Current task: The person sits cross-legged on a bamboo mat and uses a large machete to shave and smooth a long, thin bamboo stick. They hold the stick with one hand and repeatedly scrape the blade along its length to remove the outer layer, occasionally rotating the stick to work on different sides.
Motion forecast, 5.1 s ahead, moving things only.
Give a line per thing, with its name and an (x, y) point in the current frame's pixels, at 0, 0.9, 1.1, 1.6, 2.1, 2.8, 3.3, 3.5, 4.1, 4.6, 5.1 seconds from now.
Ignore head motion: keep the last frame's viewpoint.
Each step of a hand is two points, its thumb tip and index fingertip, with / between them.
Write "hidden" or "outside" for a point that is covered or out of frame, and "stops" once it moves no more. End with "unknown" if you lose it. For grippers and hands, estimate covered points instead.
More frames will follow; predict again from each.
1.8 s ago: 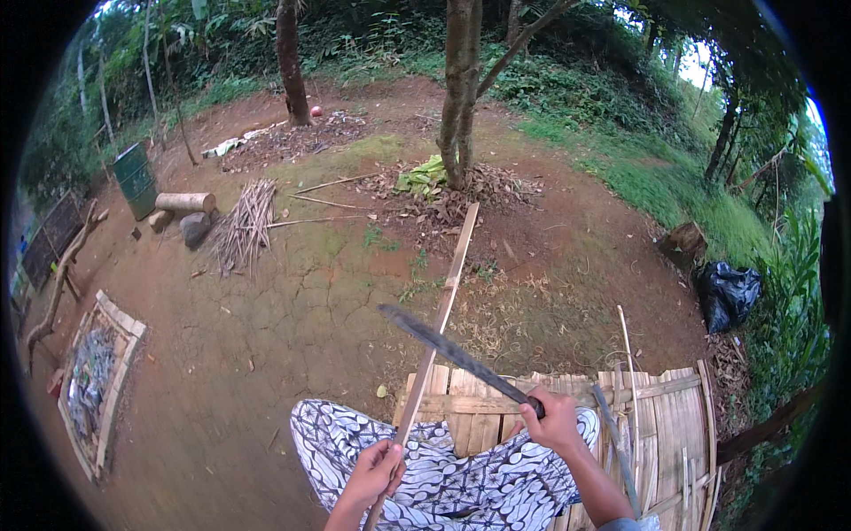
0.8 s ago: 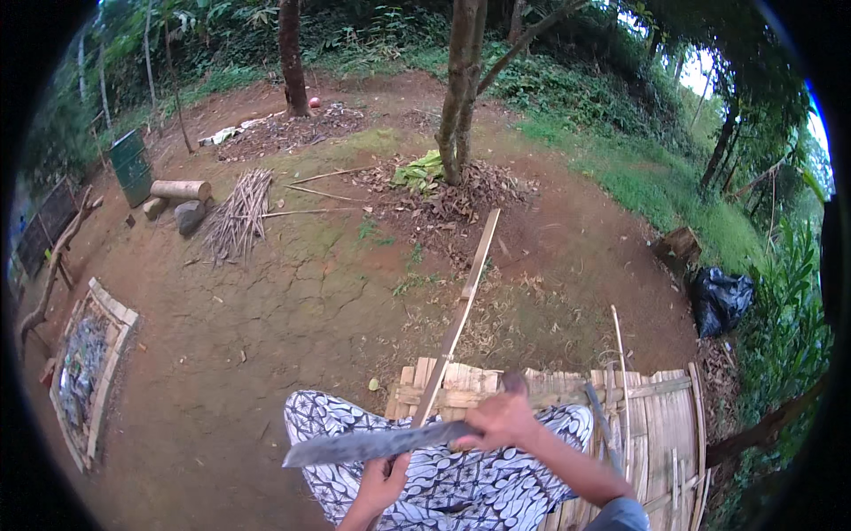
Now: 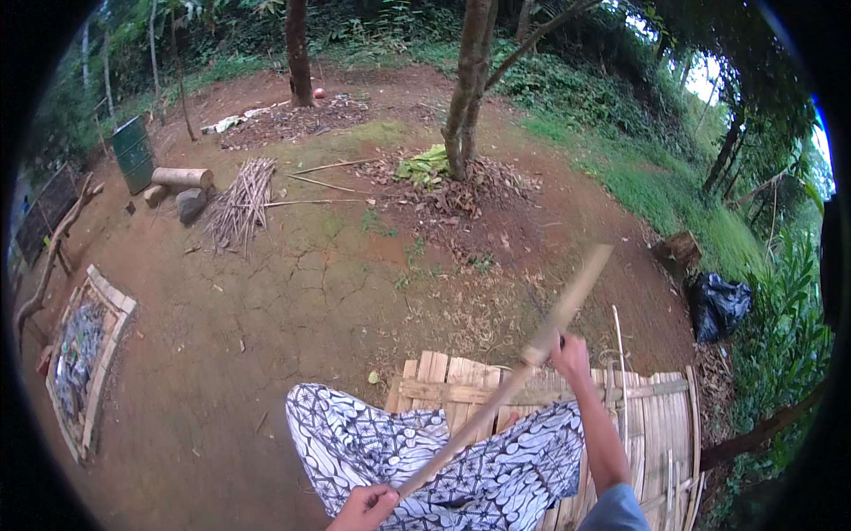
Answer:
dark steel machete with wooden handle: (549, 323) (484, 335) (414, 400) (461, 332) (479, 312) (439, 367) (569, 297) (531, 307) (389, 417) (483, 348) (483, 337)
long flat bamboo stick: (468, 430) (400, 361) (420, 362) (418, 374) (409, 380) (409, 402) (375, 391) (373, 376) (421, 389) (443, 427) (352, 353)
left hand: (393, 487)/(393, 504) (377, 421)/(388, 434) (391, 424)/(398, 444) (387, 449)/(386, 467) (381, 450)/(381, 468) (383, 466)/(383, 482) (346, 457)/(347, 472) (345, 429)/(344, 440) (401, 428)/(403, 444) (409, 453)/(401, 472) (303, 375)/(298, 363)
right hand: (547, 334)/(552, 341) (502, 381)/(507, 385) (463, 419)/(478, 412) (497, 379)/(510, 376) (511, 348)/(524, 349) (487, 378)/(501, 372) (567, 323)/(562, 339) (538, 345)/(534, 360) (441, 431)/(453, 422) (494, 366)/(489, 375) (491, 371)/(487, 384)

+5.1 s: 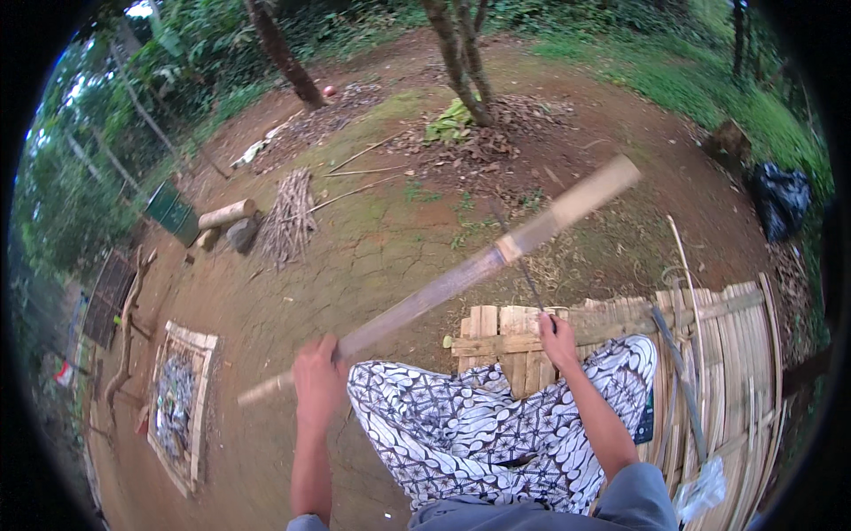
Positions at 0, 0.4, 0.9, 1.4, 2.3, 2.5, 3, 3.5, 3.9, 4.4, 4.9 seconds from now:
dark steel machete with wooden handle: (529, 279) (544, 278) (546, 270) (605, 274) (606, 260) (541, 269) (421, 386) (421, 379) (423, 365) (422, 383) (424, 384)
long flat bamboo stick: (386, 325) (382, 270) (281, 266) (439, 406) (487, 413) (475, 363) (445, 327) (449, 326) (441, 328) (448, 331) (437, 319)
left hand: (343, 356)/(336, 347) (331, 278)/(330, 272) (281, 234)/(312, 224) (441, 393)/(466, 359) (448, 459)/(443, 470) (442, 413)/(453, 427) (430, 394)/(439, 408) (426, 390)/(442, 407) (418, 399)/(435, 416) (417, 410)/(435, 428) (413, 409)/(432, 424)
right hand: (544, 314)/(544, 327) (553, 307)/(550, 330) (553, 306)/(545, 327) (585, 273)/(589, 295) (587, 272)/(584, 285) (537, 306)/(536, 321) (474, 389)/(487, 375) (471, 391)/(488, 375) (475, 386)/(495, 374) (480, 380)/(496, 370) (477, 391)/(491, 374)

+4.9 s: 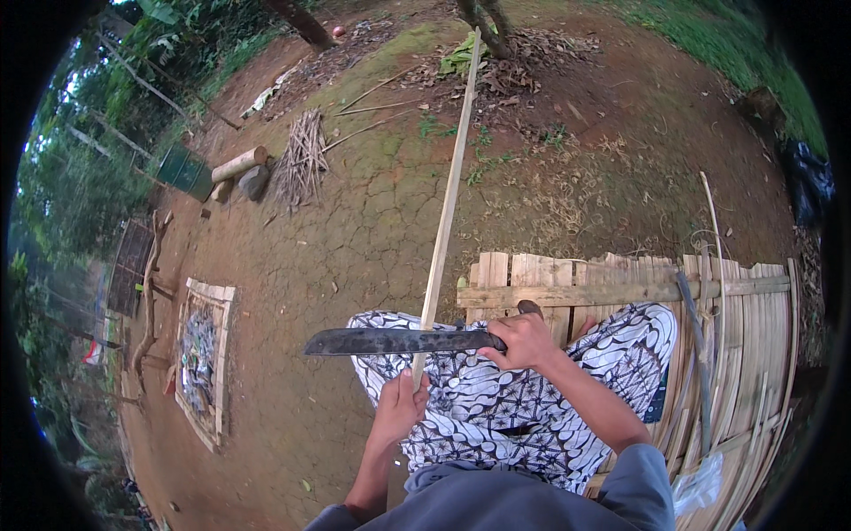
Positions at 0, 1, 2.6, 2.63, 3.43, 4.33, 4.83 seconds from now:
dark steel machete with wooden handle: (423, 341) (421, 359) (416, 349) (416, 356) (443, 312) (449, 322) (444, 320)
long flat bamboo stick: (437, 271) (454, 280) (450, 280) (450, 279) (454, 269) (455, 256) (457, 243)
left hand: (408, 370)/(428, 387) (418, 369)/(431, 384) (428, 369)/(432, 374) (428, 369)/(431, 376) (429, 379)/(425, 386) (417, 380)/(412, 387) (412, 386)/(406, 385)
right hand: (479, 353)/(497, 333) (479, 363)/(493, 342) (479, 348)/(494, 334) (477, 353)/(492, 337) (492, 332)/(507, 319) (503, 328)/(520, 314) (498, 319)/(521, 307)

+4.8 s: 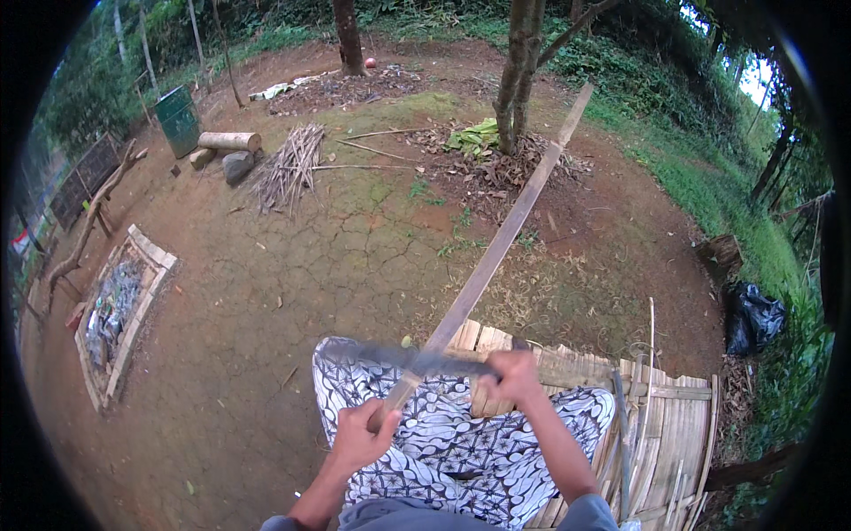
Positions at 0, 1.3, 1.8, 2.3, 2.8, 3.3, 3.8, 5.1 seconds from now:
dark steel machete with wooden handle: (425, 362) (434, 363) (566, 281) (564, 266) (458, 321) (431, 337) (398, 343) (408, 358)
long flat bamboo stick: (468, 299) (471, 315) (495, 361) (497, 351) (472, 286) (353, 230) (343, 241) (446, 273)
left hand: (393, 413)/(384, 412) (379, 430)/(369, 427) (392, 454)/(381, 450) (426, 445)/(435, 449) (404, 407)/(414, 404) (346, 356)/(358, 357) (337, 350)/(356, 364) (379, 384)/(379, 399)
right hand: (477, 371)/(495, 366) (489, 359)/(503, 353) (537, 321)/(538, 329) (512, 327)/(515, 337) (484, 373)/(492, 373) (467, 390)/(477, 387) (447, 388)/(461, 379) (451, 385)/(464, 375)

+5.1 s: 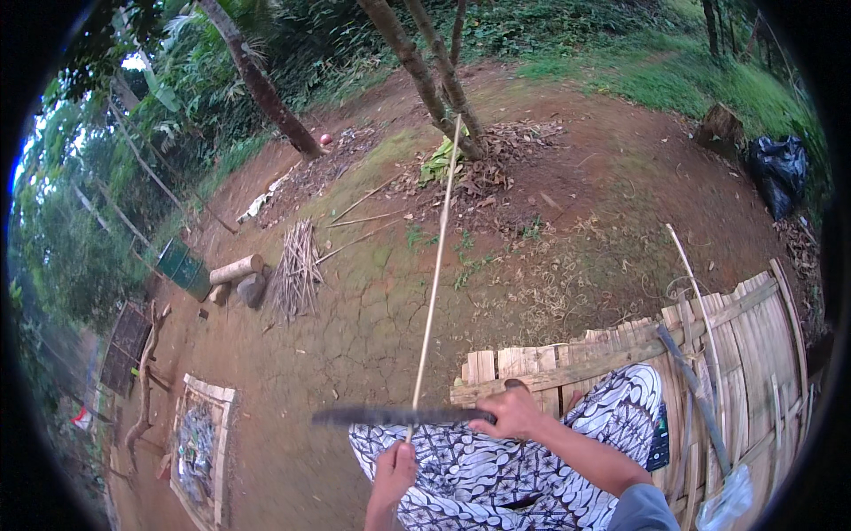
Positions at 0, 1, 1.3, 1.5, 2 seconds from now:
dark steel machete with wooden handle: (420, 417) (411, 440) (416, 433) (414, 431) (411, 450)
long flat bamboo stick: (428, 325) (443, 348) (439, 352) (432, 340) (440, 347)
right hand: (469, 427)/(484, 411) (456, 448)/(474, 429) (462, 438)/(479, 421) stops

